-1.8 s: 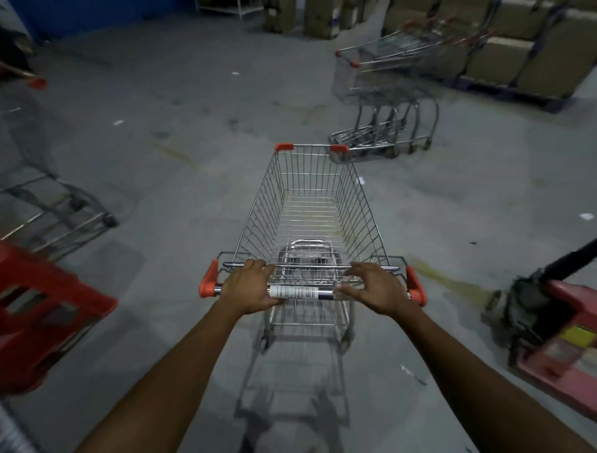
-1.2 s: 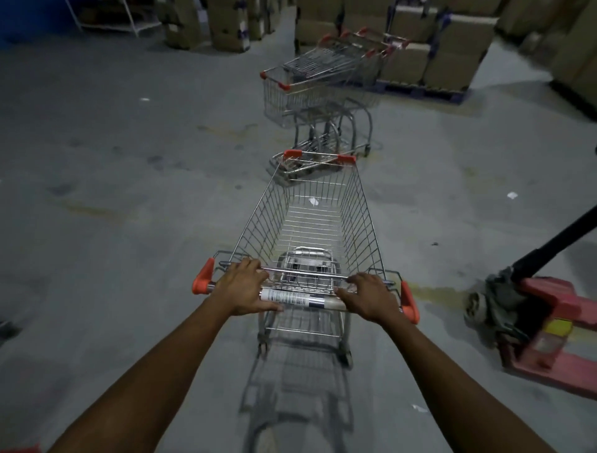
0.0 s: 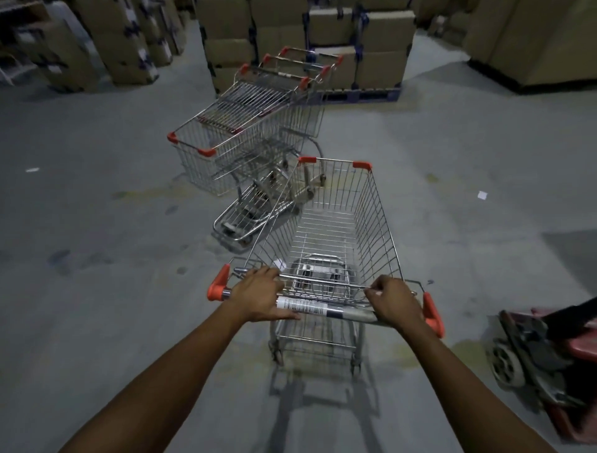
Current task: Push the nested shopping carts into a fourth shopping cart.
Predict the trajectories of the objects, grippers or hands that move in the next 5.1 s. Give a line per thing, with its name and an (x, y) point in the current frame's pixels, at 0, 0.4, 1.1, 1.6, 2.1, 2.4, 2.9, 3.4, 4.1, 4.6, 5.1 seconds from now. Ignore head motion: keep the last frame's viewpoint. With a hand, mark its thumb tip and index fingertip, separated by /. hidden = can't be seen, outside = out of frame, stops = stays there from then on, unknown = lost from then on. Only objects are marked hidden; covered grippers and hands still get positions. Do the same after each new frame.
wire shopping cart with two red corner bumpers: (326, 241) (347, 182) (391, 118) (421, 90) (438, 66) (447, 57) (454, 46) (440, 37) (414, 30) (405, 26) (382, 31)
left hand: (300, 315)/(279, 291) (329, 229)/(312, 221) (371, 147)/(358, 150) (384, 118)/(373, 117) (411, 83)/(403, 90) (423, 68)/(421, 73) (437, 57)/(424, 68) (439, 43)/(422, 59) (425, 42)/(415, 50) (418, 38)/(412, 45) (396, 39)/(393, 45)
right hand: (366, 289)/(371, 291) (384, 221)/(390, 227) (413, 147)/(415, 151) (424, 113)/(428, 118) (444, 86)/(445, 92) (456, 75)/(456, 80) (468, 59)/(468, 64) (460, 47)/(461, 53) (435, 33)/(435, 37) (417, 27)/(418, 32) (382, 30)/(384, 31)

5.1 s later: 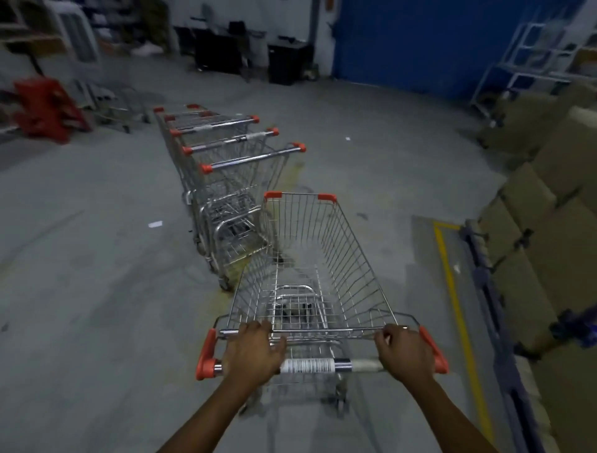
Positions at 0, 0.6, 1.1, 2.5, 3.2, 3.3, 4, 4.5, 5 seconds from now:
wire shopping cart with two red corner bumpers: (300, 278) (284, 238) (279, 218) (241, 187) (228, 173) (227, 172) (223, 171) stops
left hand: (284, 336)/(271, 329) (308, 262)/(291, 269) (304, 228)/(286, 238) (245, 178)/(232, 192) (229, 163)/(214, 172) (226, 163)/(212, 171) (220, 160)/(208, 171) (229, 125)/(217, 120) (267, 68)/(259, 59)
right hand: (381, 333)/(385, 347) (367, 241)/(372, 249) (349, 209)/(352, 218) (291, 171)/(294, 177) (274, 156)/(278, 162) (271, 155)/(275, 161) (266, 154)/(269, 160) (256, 127)/(258, 121) (288, 74)/(292, 62)

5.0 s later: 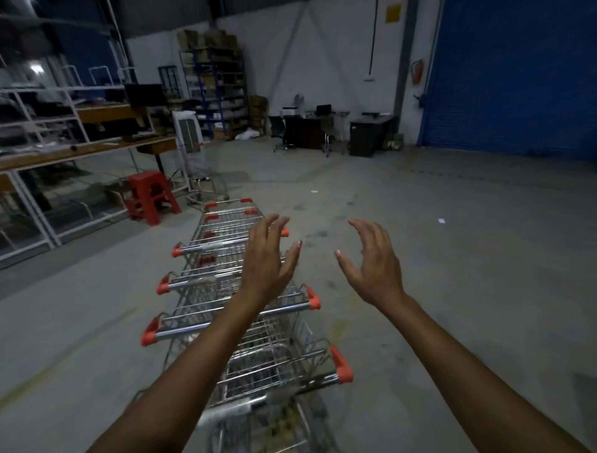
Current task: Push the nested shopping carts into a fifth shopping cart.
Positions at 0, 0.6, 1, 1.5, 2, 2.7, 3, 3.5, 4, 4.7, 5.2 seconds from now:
wire shopping cart with one red corner bumper: (201, 176) (201, 176) (201, 176) (201, 176) (201, 176) (201, 176) (201, 176) (201, 176) (201, 176) (201, 176) (207, 134)
left hand: (297, 240)/(287, 220) (390, 174)/(377, 161) (364, 158)/(355, 149) (334, 135)/(327, 130) (331, 130)/(325, 126) (293, 125)/(288, 123) (282, 123)/(277, 120) (264, 120)/(259, 118) (240, 125)/(236, 124) (215, 130)/(211, 129) (207, 135)/(201, 140)
right hand: (339, 250)/(350, 223) (446, 173)/(453, 149) (401, 161)/(405, 146) (360, 133)/(360, 124) (352, 122)/(350, 116) (307, 120)/(305, 115) (293, 117)/(292, 114) (274, 114)/(273, 112) (251, 121)/(249, 119) (222, 126)/(221, 122) (213, 134)/(210, 136)

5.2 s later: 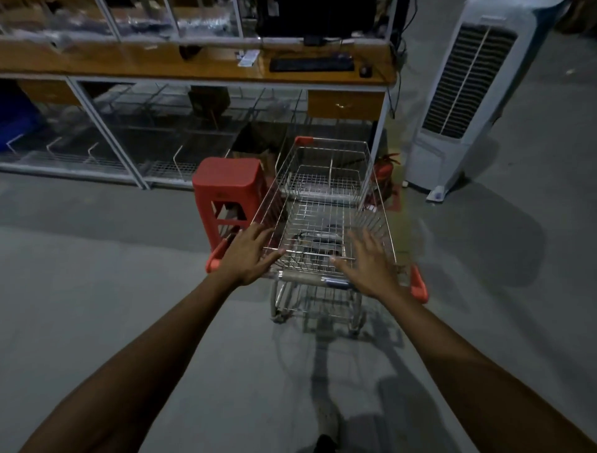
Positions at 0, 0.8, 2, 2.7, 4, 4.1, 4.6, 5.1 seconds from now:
wire shopping cart with one red corner bumper: (324, 219) (311, 232) (148, 317) outside outside outside hidden hidden
left hand: (284, 248)/(272, 231) (257, 296)/(242, 281) outside outside unknown
right hand: (330, 255)/(349, 229) (320, 302)/(333, 287) outside/(158, 417) outside/(16, 444) unknown

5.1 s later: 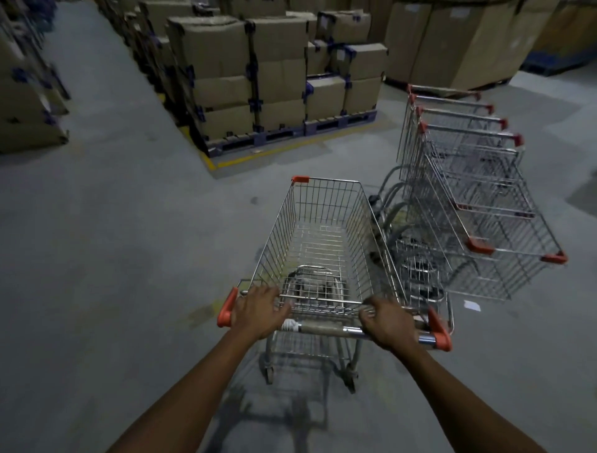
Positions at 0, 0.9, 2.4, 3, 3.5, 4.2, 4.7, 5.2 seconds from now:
wire shopping cart with one red corner bumper: (322, 256) (282, 137) (321, 73) (350, 63) (368, 59) (408, 62) (426, 65) (429, 65)
left hand: (293, 301)/(279, 293) (264, 159)/(259, 160) (305, 79)/(305, 83) (335, 68)/(336, 73) (355, 61)/(358, 68) (396, 63)/(401, 70) (420, 65)/(426, 72) (431, 67)/(435, 73)
right hand: (361, 309)/(363, 304) (297, 167)/(303, 166) (317, 87)/(326, 95) (342, 73)/(349, 79) (356, 65)/(361, 74) (390, 67)/(392, 73) (408, 69)/(410, 74) (415, 66)/(412, 72)

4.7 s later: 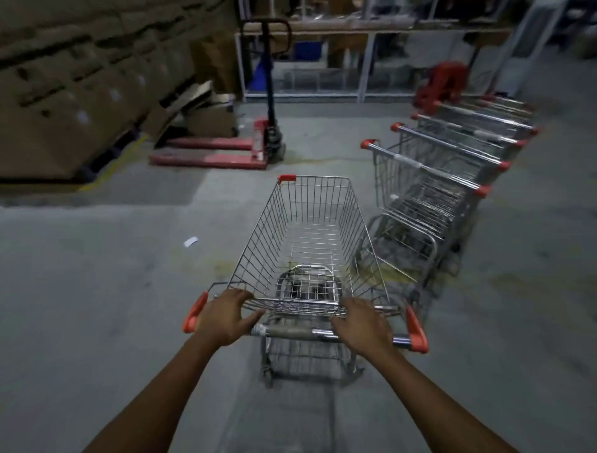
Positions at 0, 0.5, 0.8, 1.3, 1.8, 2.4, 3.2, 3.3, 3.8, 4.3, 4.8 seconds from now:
wire shopping cart with two red corner bumpers: (434, 182) (434, 182) (434, 182) (434, 182) (434, 182) (434, 182) (434, 182) (434, 182) (429, 140) (432, 128) (440, 115)
wire shopping cart with one red corner bumper: (310, 254) (299, 251) (310, 239) (342, 215) (349, 194) (373, 174) (394, 159) (394, 156) (392, 137) (394, 120) (407, 104)
three nested wire shopping carts: (476, 140) (476, 140) (476, 140) (476, 140) (476, 140) (476, 140) (476, 140) (476, 140) (434, 74) (432, 63) (446, 50)
left hand: (264, 307)/(253, 294) (245, 278)/(249, 266) (254, 260)/(260, 250) (291, 232)/(296, 225) (308, 209)/(310, 209) (337, 182)/(336, 184) (362, 159)/(359, 159) (361, 157)/(359, 157) (364, 140)/(362, 141) (371, 123)/(368, 127) (384, 106)/(384, 112)
right hand: (334, 315)/(342, 300) (297, 311)/(315, 309) (300, 297)/(314, 298) (330, 262)/(346, 268) (348, 237)/(359, 241) (375, 208)/(398, 203) (396, 184)/(418, 179) (395, 180)/(413, 180) (395, 160)/(402, 165) (395, 134)/(402, 144) (408, 116)/(411, 124)

